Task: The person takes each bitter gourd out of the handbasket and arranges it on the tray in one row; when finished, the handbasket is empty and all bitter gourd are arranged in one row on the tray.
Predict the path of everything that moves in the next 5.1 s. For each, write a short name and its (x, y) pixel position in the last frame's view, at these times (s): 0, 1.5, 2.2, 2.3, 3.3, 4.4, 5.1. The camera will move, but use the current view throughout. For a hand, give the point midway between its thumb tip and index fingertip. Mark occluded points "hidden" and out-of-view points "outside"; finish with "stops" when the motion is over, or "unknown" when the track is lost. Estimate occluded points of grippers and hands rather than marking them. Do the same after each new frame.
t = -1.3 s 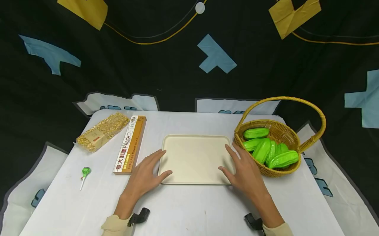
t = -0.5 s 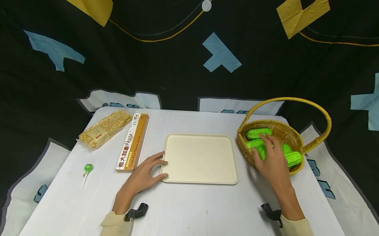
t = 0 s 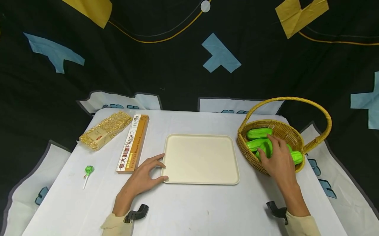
green bitter gourd: (265, 149) (265, 148) (266, 140) (266, 139) (242, 145) (205, 152) (188, 148)
right hand: (258, 142) (259, 144) (261, 135) (260, 135) (237, 142) (199, 145) (182, 141)

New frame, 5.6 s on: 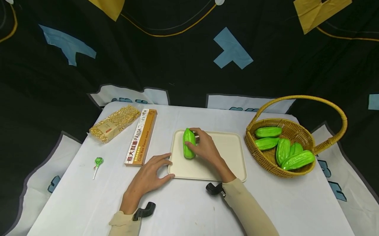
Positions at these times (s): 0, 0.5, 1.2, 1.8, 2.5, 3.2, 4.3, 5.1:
green bitter gourd: (189, 144) (183, 143) (178, 142) stops
right hand: (183, 136) (178, 135) (175, 133) (178, 132) (190, 130) (223, 132) (269, 144) (294, 153)

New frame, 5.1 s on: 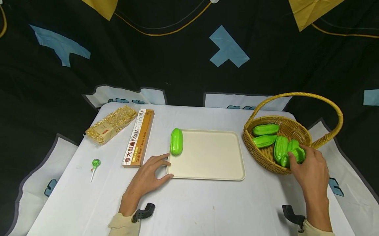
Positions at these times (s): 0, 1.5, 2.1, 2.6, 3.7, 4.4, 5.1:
green bitter gourd: (294, 157) (292, 148) (291, 144) (284, 143) (252, 144) (225, 148) (207, 146)
right hand: (292, 150) (287, 147) (286, 142) (279, 142) (248, 144) (221, 147) (203, 144)

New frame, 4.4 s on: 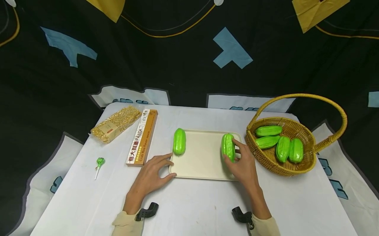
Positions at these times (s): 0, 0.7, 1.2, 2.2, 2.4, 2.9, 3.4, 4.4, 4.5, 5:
green bitter gourd: (228, 148) (210, 146) (202, 143) (193, 141) (192, 141) (191, 141) (193, 141) (197, 142) stops
right hand: (224, 147) (205, 145) (198, 141) (189, 139) (189, 138) (188, 139) (189, 139) (200, 139) (202, 138) (217, 135)

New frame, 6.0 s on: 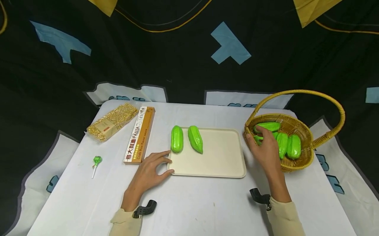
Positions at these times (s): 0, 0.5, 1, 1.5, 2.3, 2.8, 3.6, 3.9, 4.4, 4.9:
green bitter gourd: (282, 145) (282, 145) (282, 145) (281, 142) (280, 140) (280, 139) (283, 138) (283, 137) (281, 139) (275, 139)
right hand: (247, 130) (261, 134) (269, 137) (272, 138) (274, 136) (274, 136) (277, 137) (279, 136) (276, 136) (271, 137)

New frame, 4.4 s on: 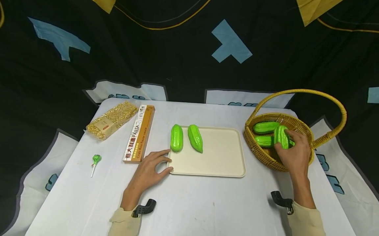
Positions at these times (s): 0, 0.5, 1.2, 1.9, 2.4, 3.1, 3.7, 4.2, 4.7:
green bitter gourd: (281, 138) (276, 139) (258, 142) (242, 143) (232, 141) (218, 138) (212, 137) (207, 138) (202, 139)
right hand: (276, 136) (272, 136) (254, 141) (238, 143) (228, 141) (214, 136) (208, 134) (203, 134) (198, 135)

